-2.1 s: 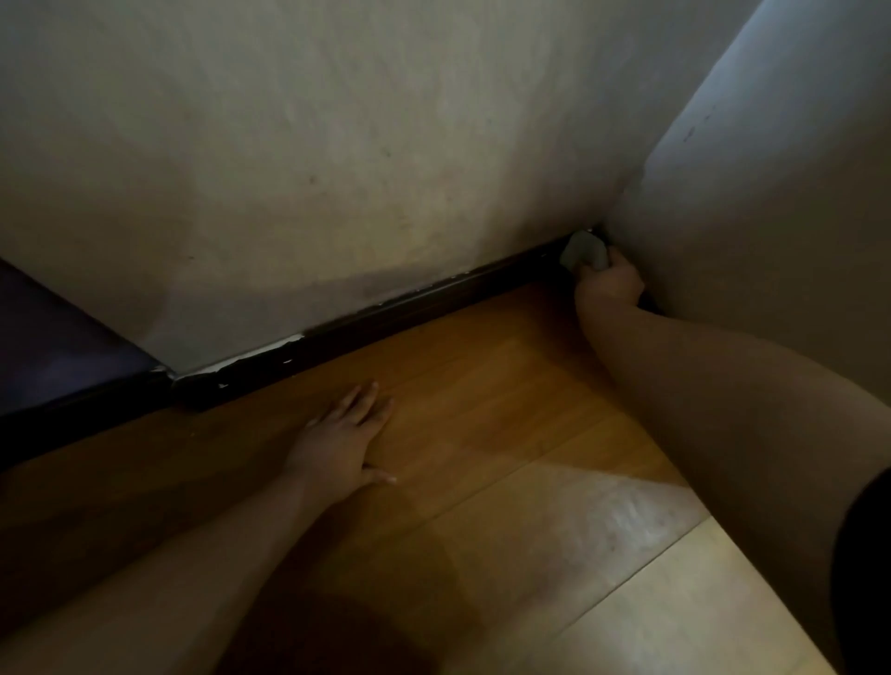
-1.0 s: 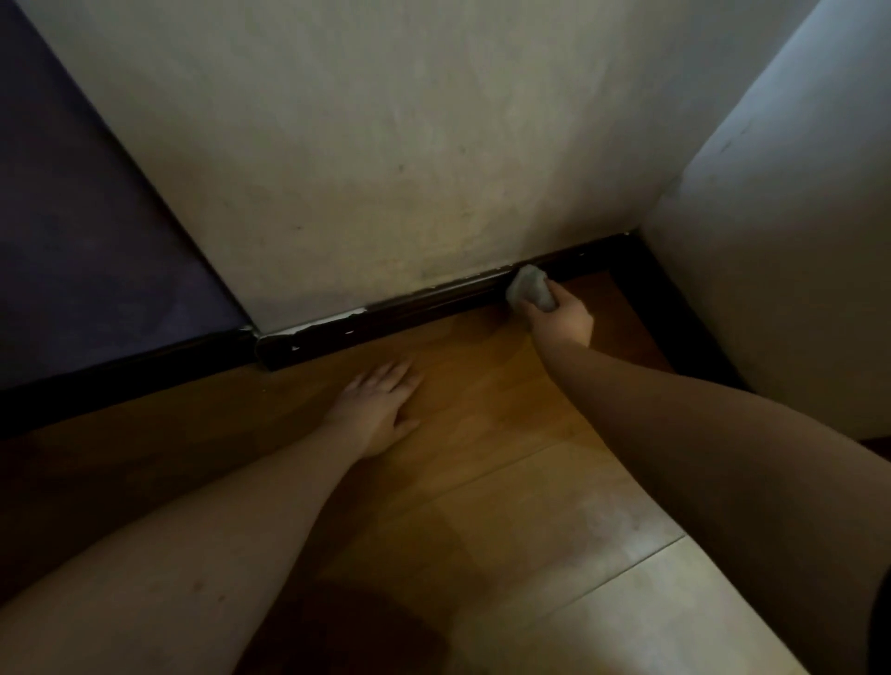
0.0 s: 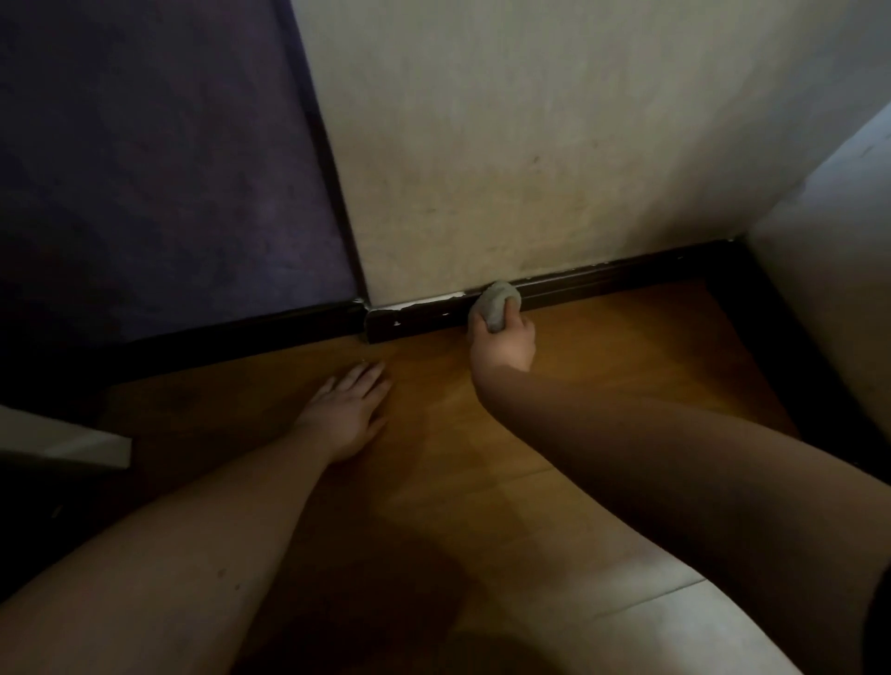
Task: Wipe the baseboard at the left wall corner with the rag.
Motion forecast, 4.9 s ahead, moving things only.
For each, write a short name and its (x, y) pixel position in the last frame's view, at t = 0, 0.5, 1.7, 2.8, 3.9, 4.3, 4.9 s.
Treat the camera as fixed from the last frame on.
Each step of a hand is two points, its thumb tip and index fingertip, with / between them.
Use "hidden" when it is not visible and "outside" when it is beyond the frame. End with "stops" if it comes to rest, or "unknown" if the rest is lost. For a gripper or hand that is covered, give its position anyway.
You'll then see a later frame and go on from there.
gray folded rag: (496, 305) (401, 327) (707, 259) (656, 275) (693, 261) (621, 284) (677, 264)
left hand: (386, 412)/(390, 370) (346, 419)/(348, 375) (471, 422)/(471, 353) stops
right hand: (480, 312)/(511, 298) (385, 338)/(418, 314) (711, 272)/(727, 256) (657, 284)/(666, 262) (685, 264)/(702, 254) (625, 295)/(634, 272) (669, 268)/(679, 257)

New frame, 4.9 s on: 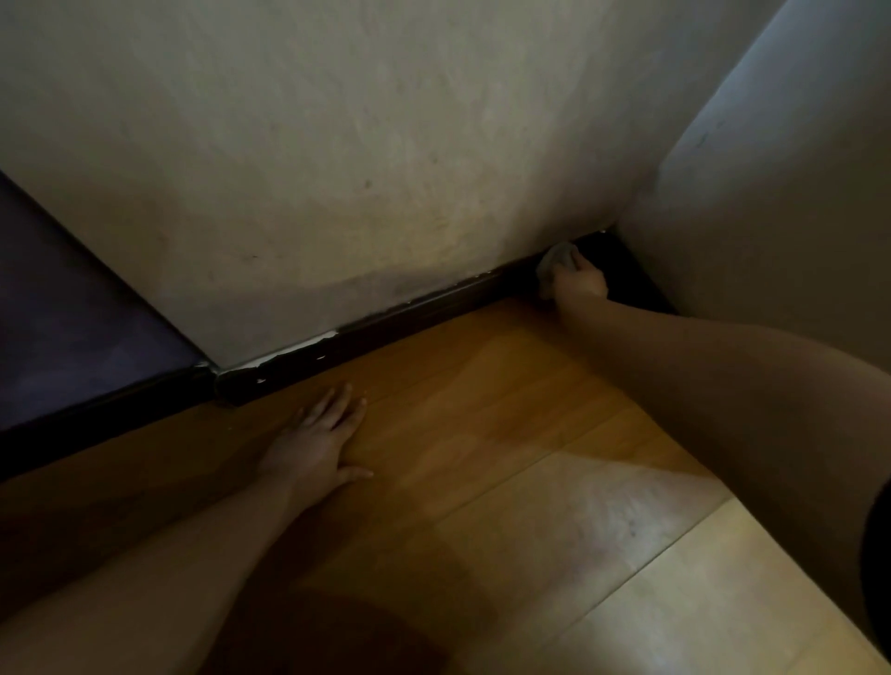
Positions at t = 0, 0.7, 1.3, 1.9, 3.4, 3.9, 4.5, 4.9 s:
gray folded rag: (557, 263) (506, 283) (388, 321) (260, 378) (570, 410) (565, 377) (581, 366) (563, 364)
left hand: (374, 467)/(363, 392) (366, 462)/(350, 395) (298, 476)/(272, 423) (216, 483)/(184, 436) (575, 423)/(542, 382) (558, 342)/(569, 376) (593, 392)/(571, 348) (547, 341)/(554, 340)
right hand: (550, 269)/(558, 255) (512, 293)/(523, 270) (372, 343)/(394, 310) (239, 411)/(260, 360) (588, 387)/(576, 380) (611, 365)/(587, 337) (624, 345)/(608, 349) (594, 393)/(610, 345)

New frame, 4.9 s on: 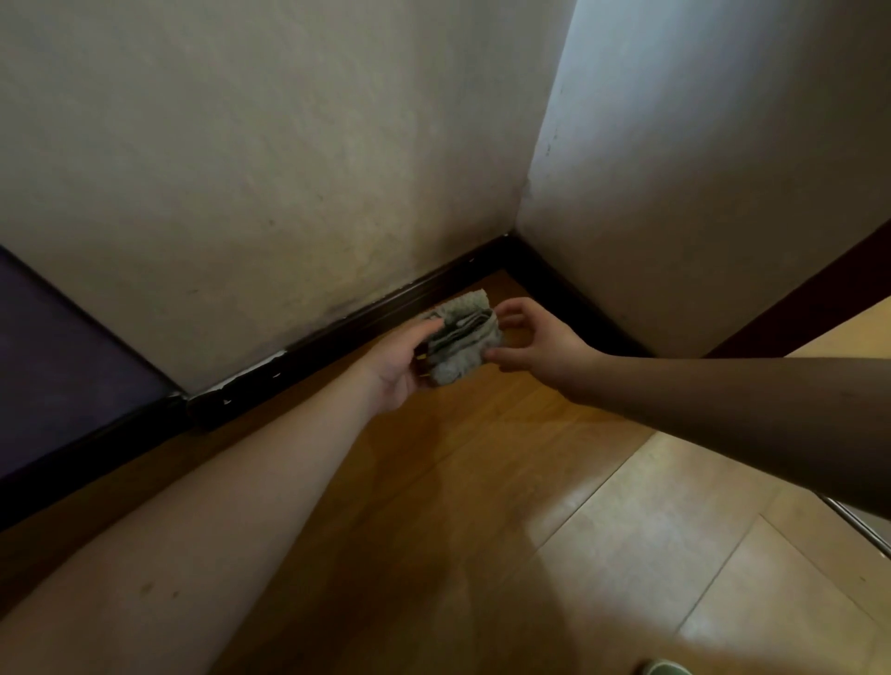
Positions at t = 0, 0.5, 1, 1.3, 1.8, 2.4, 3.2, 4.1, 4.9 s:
gray folded rag: (458, 337) (454, 345) (456, 357) (454, 353) (468, 323) (475, 312) (476, 308) (483, 306) (469, 312)
left hand: (443, 321)/(451, 321) (432, 316)/(438, 320) (439, 315)/(449, 330) (459, 347)/(451, 334) (438, 315)/(463, 306) (470, 314)/(465, 296) (455, 326)/(466, 287) (473, 326)/(476, 280) (477, 334)/(462, 304)
right hand: (482, 353)/(490, 314) (484, 368)/(480, 340) (484, 383)/(465, 357) (483, 384)/(465, 361) (486, 319)/(494, 308) (490, 306)/(501, 303) (499, 306)/(482, 284) (498, 293)/(488, 306) (480, 319)/(476, 302)

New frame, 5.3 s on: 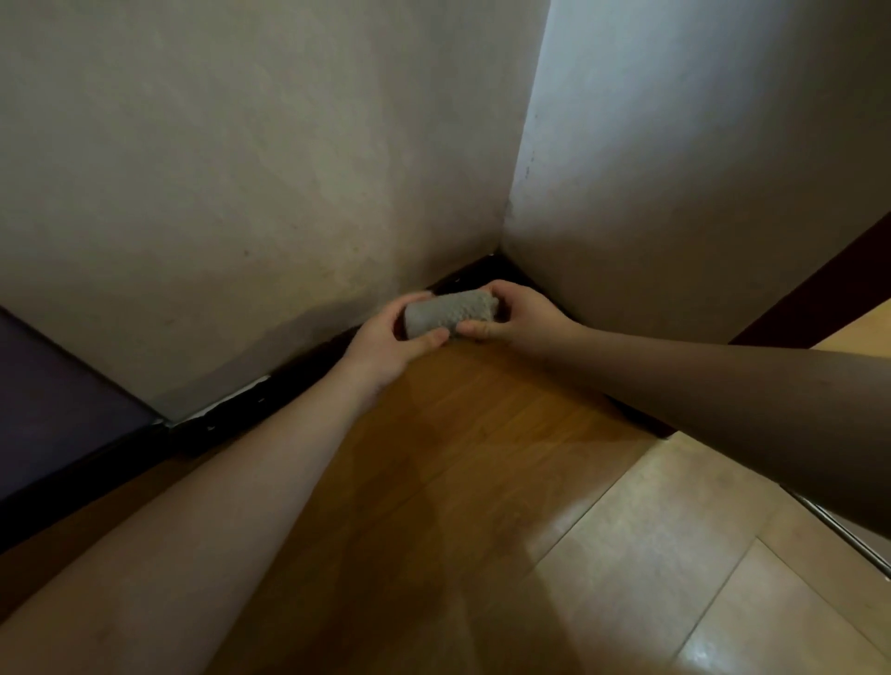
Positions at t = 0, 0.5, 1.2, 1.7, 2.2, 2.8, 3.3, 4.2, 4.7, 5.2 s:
gray folded rag: (450, 313) (445, 296) (457, 337) (506, 357) (500, 380) (485, 358) (475, 357) (522, 335) (518, 331) (519, 340)
left hand: (454, 325)/(434, 301) (413, 264)/(449, 288) (458, 373)/(456, 332) (511, 378)/(495, 349) (502, 401)/(491, 370) (492, 375)/(475, 339) (482, 371)/(465, 350) (523, 350)/(502, 332) (518, 347)/(504, 334) (521, 353)/(502, 316)
right hand: (459, 327)/(468, 305) (468, 341)/(457, 290) (473, 353)/(469, 316) (528, 372)/(527, 348) (540, 450)/(546, 411) (540, 456)/(542, 421) (541, 454)/(544, 417) (540, 446)/(560, 410) (538, 446)/(565, 413) (548, 444)/(566, 413)

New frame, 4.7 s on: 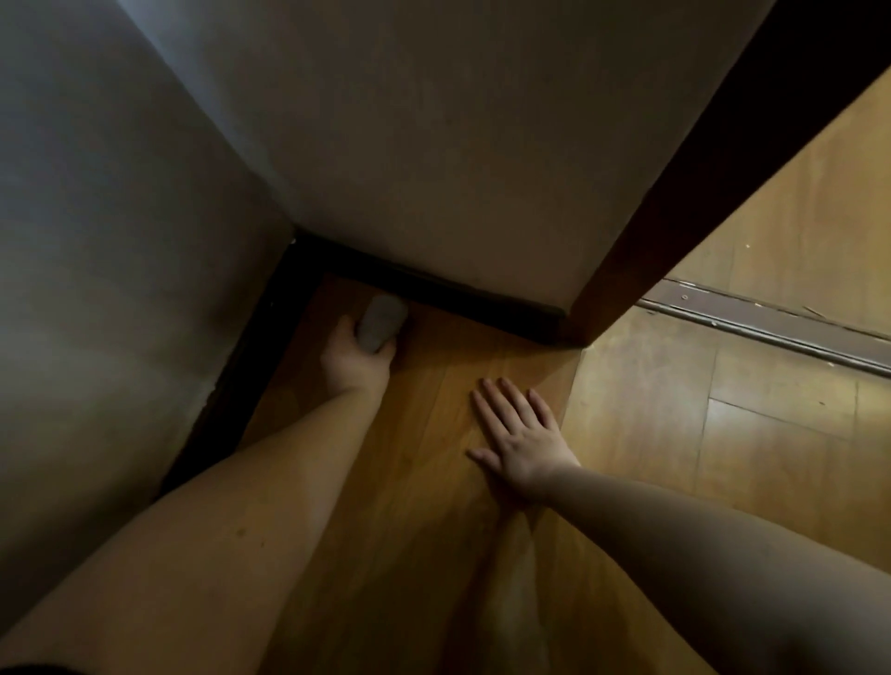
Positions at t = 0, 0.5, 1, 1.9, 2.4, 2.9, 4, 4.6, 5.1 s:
gray folded rag: (381, 322) (386, 339) (353, 312) (331, 279) (404, 306) (486, 337) (327, 294) (325, 271) (399, 297)
left hand: (392, 342)/(368, 334) (396, 355)/(350, 322) (363, 324)/(332, 307) (335, 290)/(326, 281) (414, 320)/(399, 310) (497, 350)/(471, 335) (338, 303)/(306, 293) (332, 280)/(309, 267) (411, 301)/(383, 292)
right hand: (468, 446)/(478, 389) (476, 440)/(479, 390) (489, 470)/(495, 422) (489, 471)/(492, 415) (498, 469)/(489, 416) (557, 456)/(565, 408) (533, 441)/(542, 395) stops

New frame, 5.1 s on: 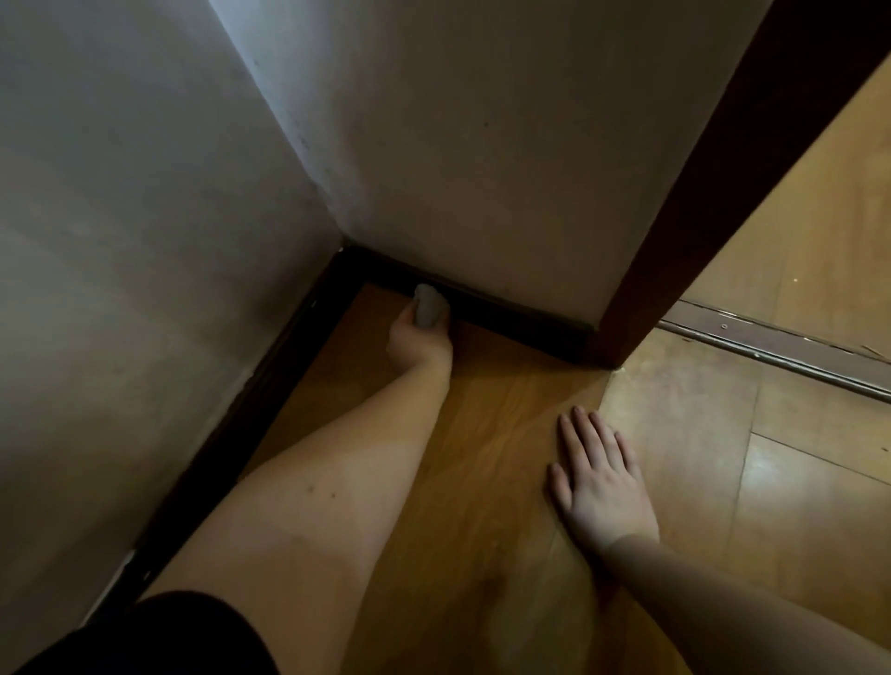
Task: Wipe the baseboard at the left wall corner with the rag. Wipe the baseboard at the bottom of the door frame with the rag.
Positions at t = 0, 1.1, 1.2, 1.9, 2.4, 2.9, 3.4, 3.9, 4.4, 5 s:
gray folded rag: (430, 306) (538, 348) (509, 337) (346, 253) (378, 258) (485, 301) (559, 334) (630, 386) (585, 406) (633, 456)
left hand: (441, 310)/(415, 301) (547, 363)/(530, 331) (519, 353)/(499, 320) (359, 266)/(338, 258) (393, 266)/(377, 258) (502, 309)/(479, 298) (574, 348)/(547, 323) (636, 410)/(622, 374) (597, 432)/(578, 393) (674, 547)/(595, 404)
right hand: (552, 458)/(567, 412) (557, 469)/(566, 420) (554, 468)/(563, 419) (552, 475)/(566, 420) (550, 478)/(566, 421) (549, 473)/(563, 418) (556, 476)/(565, 425) (581, 524)/(579, 469) (569, 531)/(562, 476) (655, 526)/(631, 471)

